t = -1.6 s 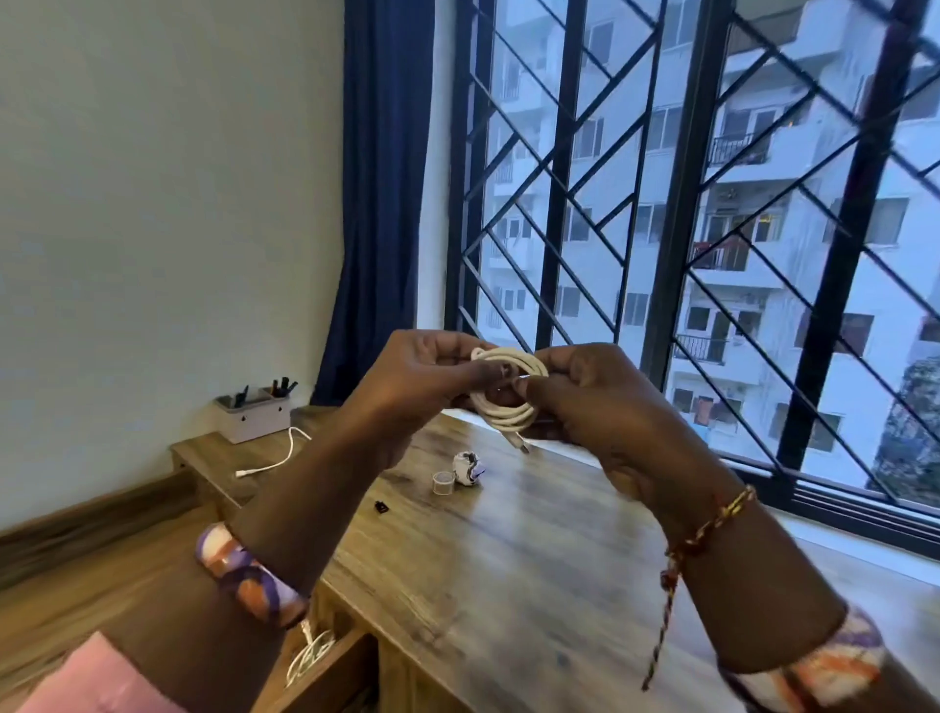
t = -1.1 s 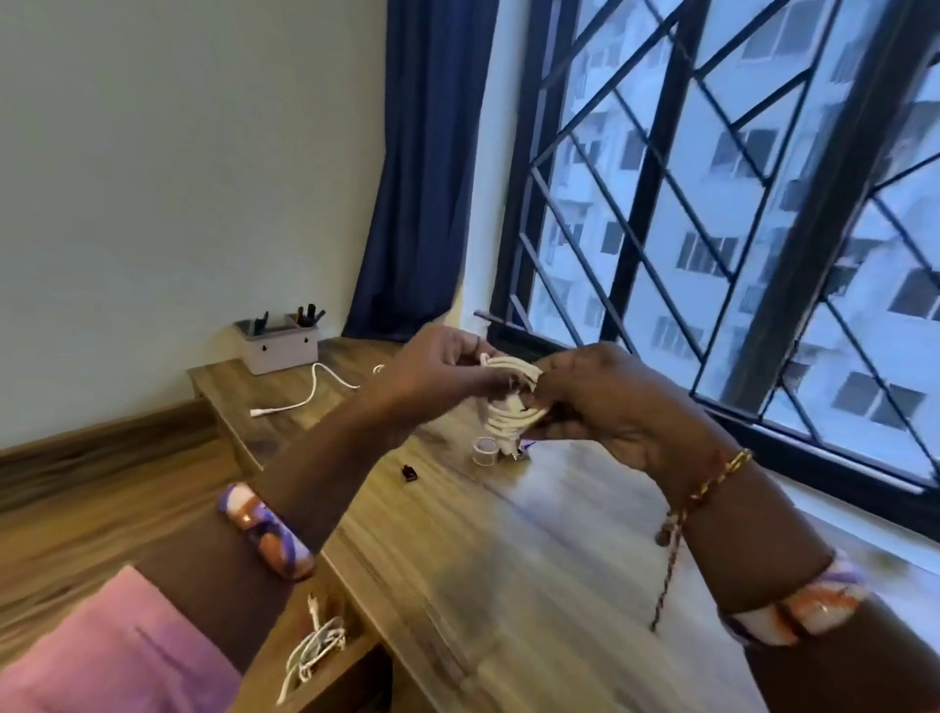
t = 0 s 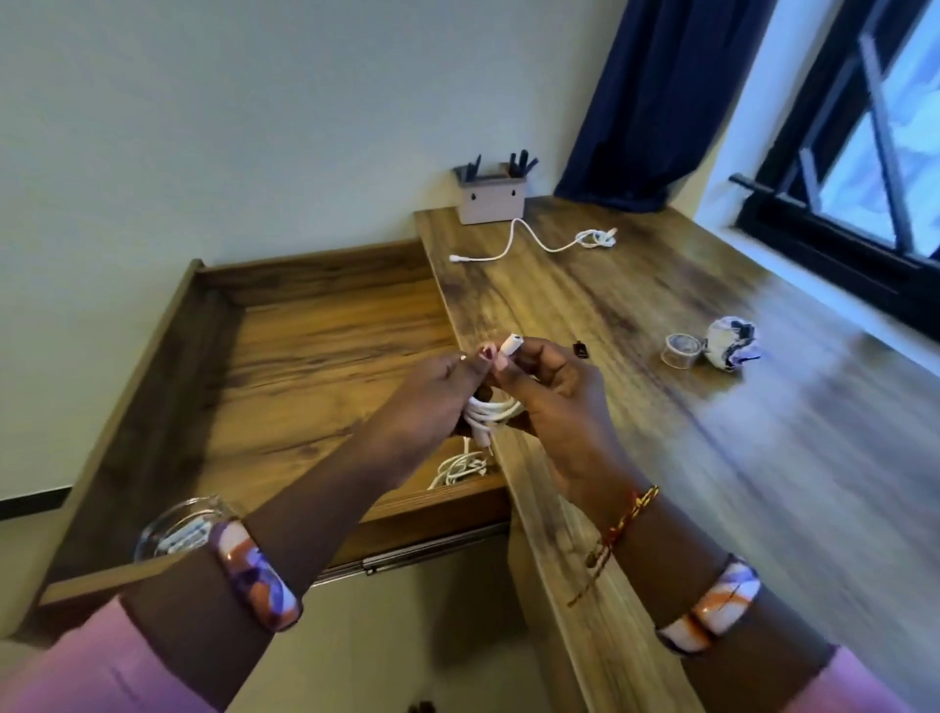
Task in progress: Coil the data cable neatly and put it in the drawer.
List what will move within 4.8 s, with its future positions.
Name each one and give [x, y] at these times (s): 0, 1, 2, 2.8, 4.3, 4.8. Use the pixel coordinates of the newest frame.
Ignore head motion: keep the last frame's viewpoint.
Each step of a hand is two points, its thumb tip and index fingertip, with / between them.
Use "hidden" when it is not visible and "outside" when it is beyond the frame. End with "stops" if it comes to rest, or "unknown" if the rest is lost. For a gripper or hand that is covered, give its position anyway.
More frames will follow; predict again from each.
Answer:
white data cable: [492, 403] [360, 499] [378, 491] stops
white data cable: [540, 243] [540, 243] [540, 243] [540, 243] [521, 240] [597, 250]
left hand: [492, 344]/[513, 383] [372, 500]/[403, 496] [443, 337]/[452, 340] [474, 292]/[476, 281] [313, 63]/[347, 67] outside/[349, 272]
right hand: [489, 363]/[485, 353] [485, 391]/[494, 391] [483, 333]/[492, 336] [482, 342]/[493, 341] [505, 229]/[494, 246] [637, 139]/[577, 203]

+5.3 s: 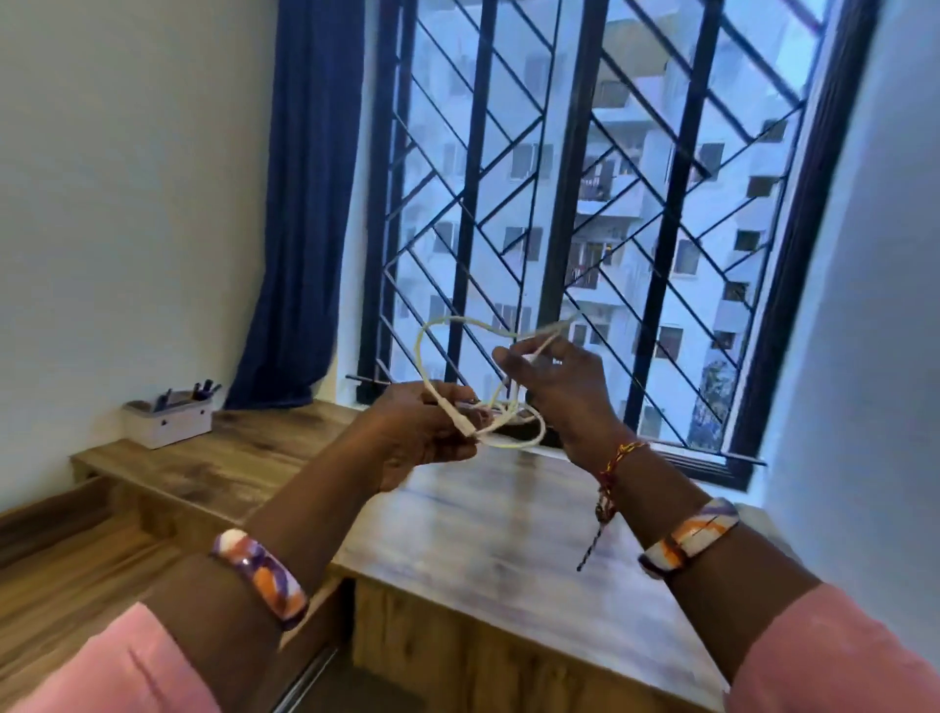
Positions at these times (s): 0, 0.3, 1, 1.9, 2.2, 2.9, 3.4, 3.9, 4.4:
white data cable: [496, 397] [530, 456] [514, 465] [353, 372] [326, 338] [396, 306] [435, 323] [407, 350] [359, 402]
left hand: [477, 420]/[481, 403] [516, 481]/[515, 467] [478, 505]/[500, 492] [286, 384]/[304, 381] [239, 355]/[250, 349] [383, 306]/[387, 301] [431, 312]/[431, 306] [353, 362]/[382, 350] [331, 371]/[342, 364]
right hand: [491, 350]/[509, 355] [552, 474]/[535, 425] [606, 486]/[579, 487] [362, 339]/[348, 338] [373, 291]/[359, 299] [409, 279]/[398, 284] [420, 320]/[418, 311] [491, 317]/[487, 318] [381, 348]/[389, 328]

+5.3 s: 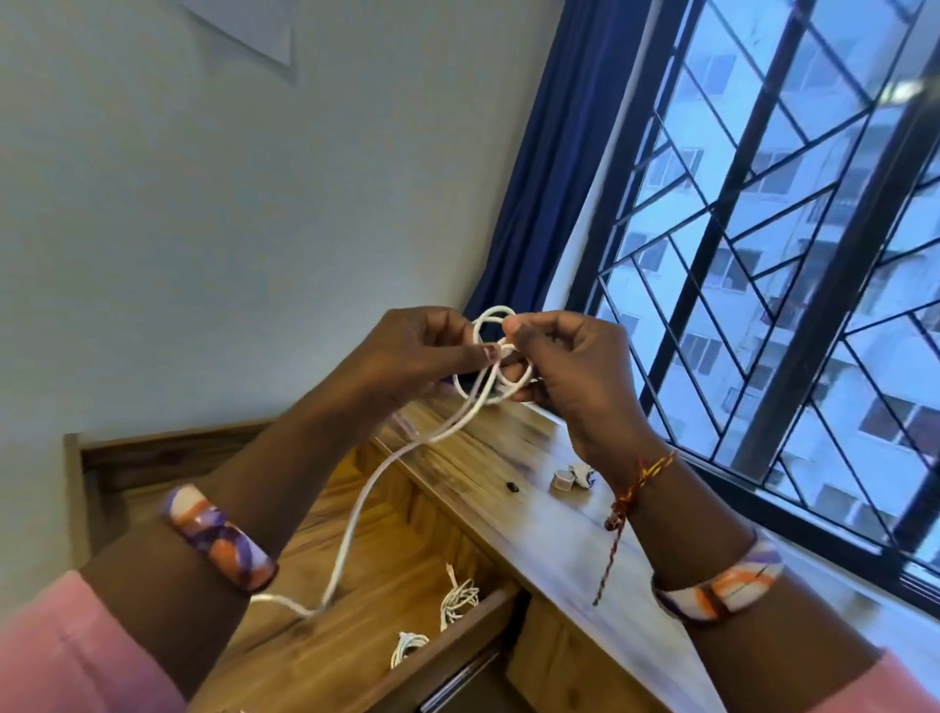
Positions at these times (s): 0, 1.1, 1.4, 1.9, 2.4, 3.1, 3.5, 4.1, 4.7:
white data cable: [493, 365] [498, 319] [503, 275] [668, 291] [904, 315] [795, 317] [799, 373] [800, 307] [718, 374]
left hand: [495, 353]/[486, 354] [330, 287]/[328, 278] [493, 277]/[489, 297] [640, 275]/[660, 263] [890, 276]/[909, 268] [732, 283]/[738, 291] [753, 290]/[739, 286] [752, 253]/[739, 262] [602, 245]/[621, 266]
right hand: [507, 323]/[504, 325] [557, 332]/[550, 333] [550, 285]/[553, 264] [680, 282]/[655, 257] [934, 304]/[927, 317] outside [816, 310]/[810, 308] [796, 327]/[797, 343] [794, 446]/[810, 466]

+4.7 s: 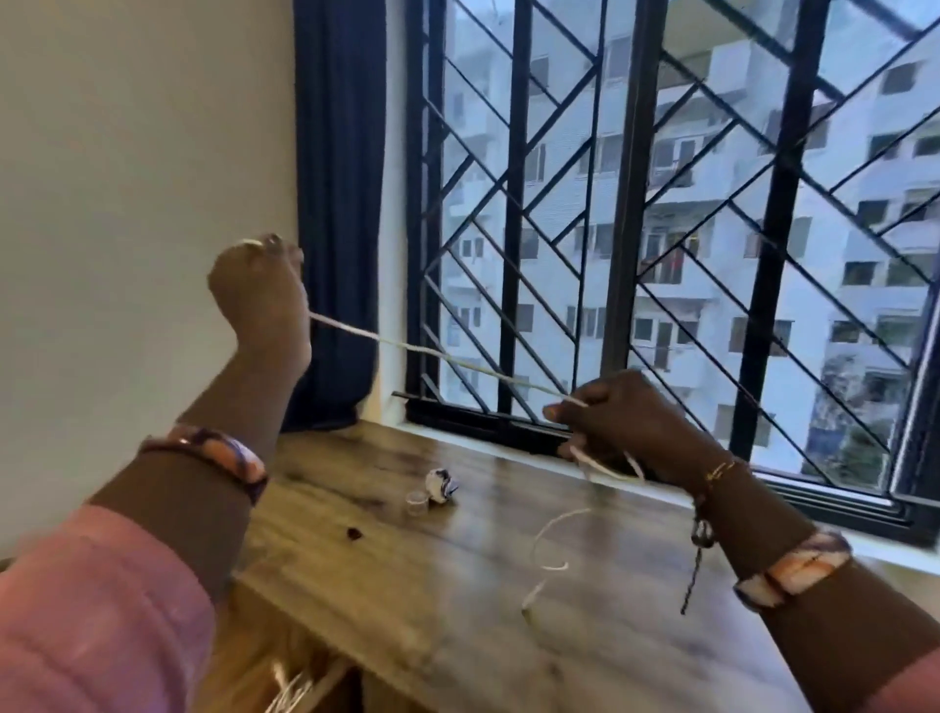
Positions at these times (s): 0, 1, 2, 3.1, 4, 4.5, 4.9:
white data cable: [441, 356] outside outside [565, 343] [548, 334] [554, 289] [575, 503]
left hand: [265, 234]/[297, 255] outside outside [473, 244]/[502, 248] [532, 276]/[551, 303] [533, 240]/[564, 277] [566, 342]/[609, 524]
right hand: [541, 414]/[560, 432] outside outside [675, 410]/[704, 446] [599, 355]/[589, 352] [588, 352]/[584, 339] [560, 413]/[578, 426]

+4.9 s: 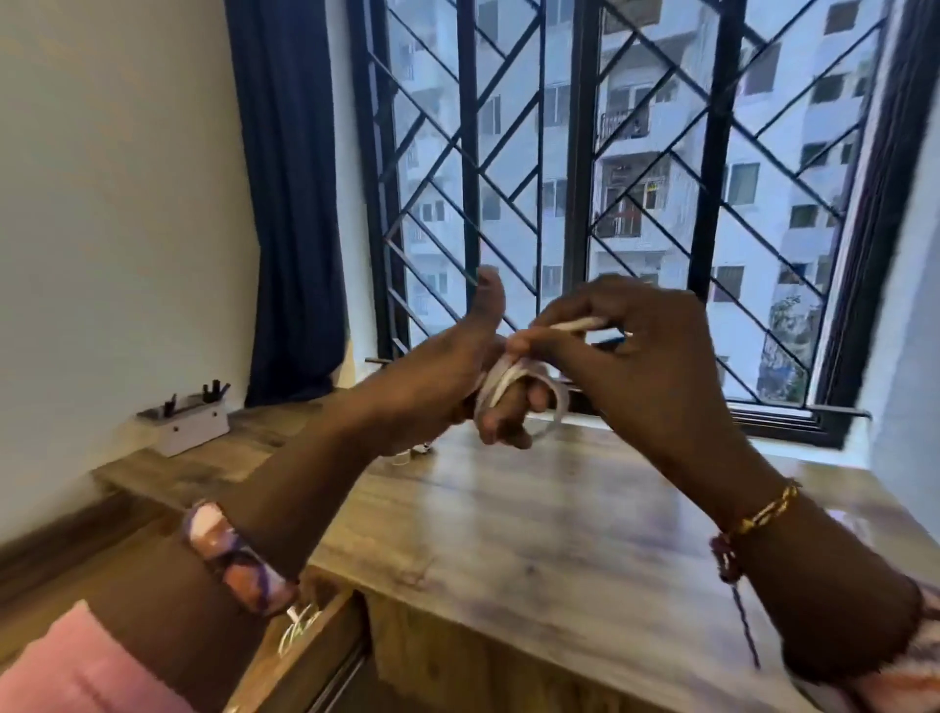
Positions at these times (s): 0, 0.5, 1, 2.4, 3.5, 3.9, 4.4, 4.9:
white data cable: [523, 390] outside hidden [511, 362] [629, 296] [649, 289] [617, 357] [474, 380]
left hand: [508, 267]/[551, 406] outside unknown
right hand: [507, 323]/[522, 332] outside unknown

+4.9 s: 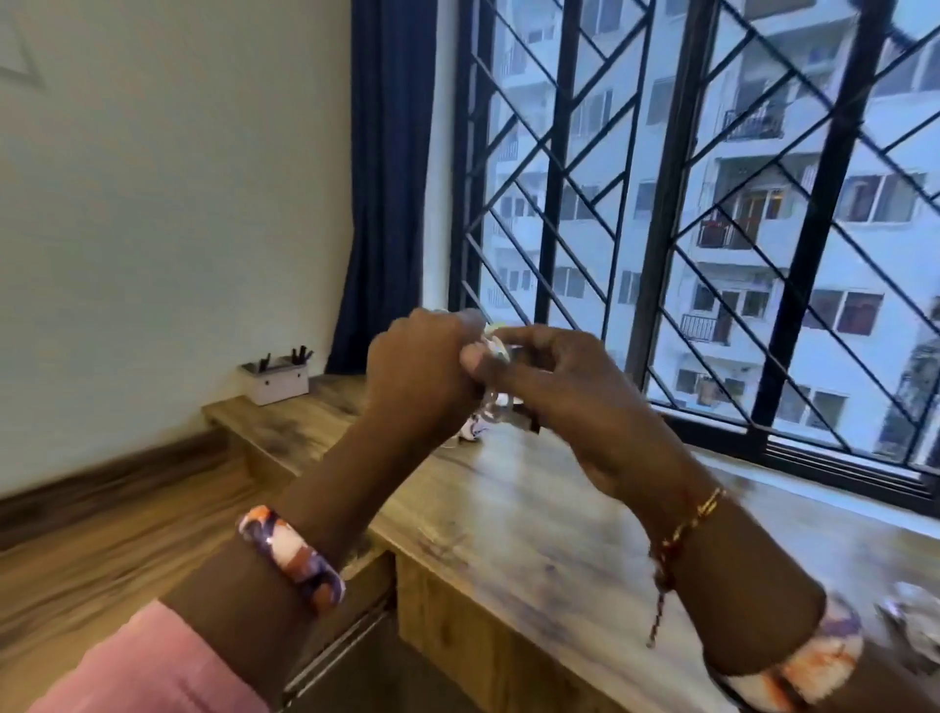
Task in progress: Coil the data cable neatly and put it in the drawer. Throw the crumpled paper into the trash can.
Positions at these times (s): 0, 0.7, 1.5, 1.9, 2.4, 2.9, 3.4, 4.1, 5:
white data cable: [495, 375] [20, 511] [346, 473] [447, 424] [400, 405] [328, 512] [325, 561] hidden hidden
left hand: [483, 338]/[479, 334] outside/[82, 488] [348, 418]/[342, 437] [444, 384]/[461, 410] [400, 365]/[400, 399] [320, 493]/[312, 508] [302, 565]/[301, 572] [398, 520]/[400, 502] [403, 479]/[397, 481]
right hand: [475, 348]/[480, 338] [18, 478]/outside [336, 453]/[324, 446] [456, 420]/[446, 391] [389, 374]/[392, 384] [324, 476]/[333, 487] [381, 483]/[378, 483] [425, 538]/[418, 518] [444, 500]/[432, 498]

